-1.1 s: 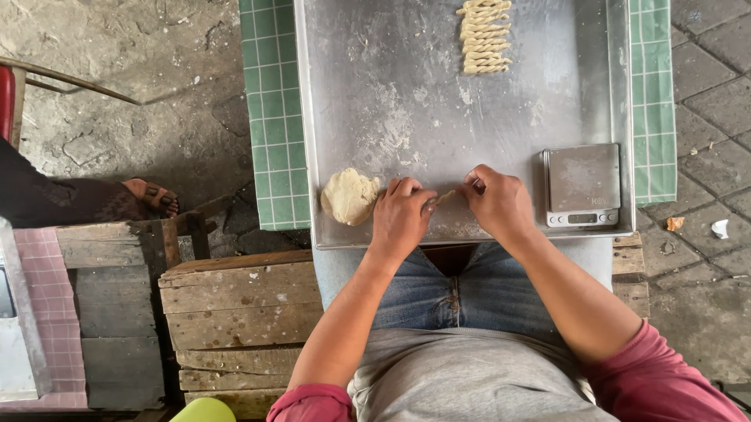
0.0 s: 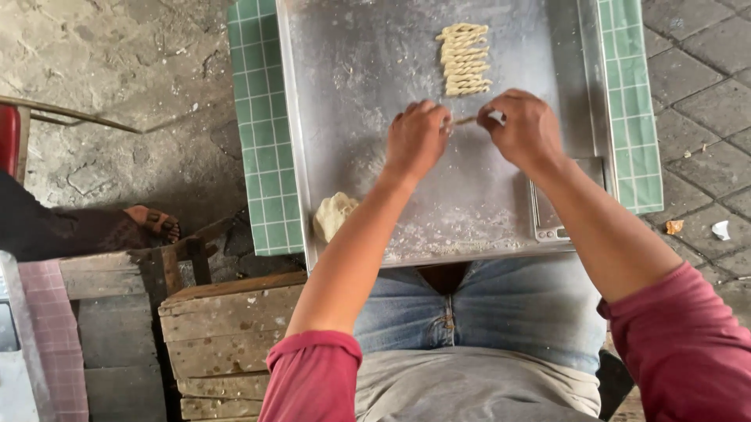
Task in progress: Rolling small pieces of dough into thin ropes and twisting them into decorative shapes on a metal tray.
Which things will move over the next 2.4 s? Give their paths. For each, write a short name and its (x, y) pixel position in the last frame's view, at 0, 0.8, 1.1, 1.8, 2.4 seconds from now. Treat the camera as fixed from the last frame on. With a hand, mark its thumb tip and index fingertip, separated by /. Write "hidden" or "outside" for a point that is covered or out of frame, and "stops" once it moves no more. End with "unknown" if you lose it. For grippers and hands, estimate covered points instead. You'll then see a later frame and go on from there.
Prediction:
twisted dough rope: (465, 120) (471, 93) (467, 99) stops
lump of dough: (334, 217) (334, 217) (334, 217) (349, 217) (350, 215)
left hand: (446, 130)/(446, 123) (452, 107)/(455, 101) (441, 110)/(438, 89) (370, 224)/(351, 199) (364, 220)/(350, 206)
right hand: (482, 118)/(485, 113) (488, 95)/(490, 93) (483, 120)/(485, 107) (427, 249)/(426, 241) (428, 246)/(420, 242)

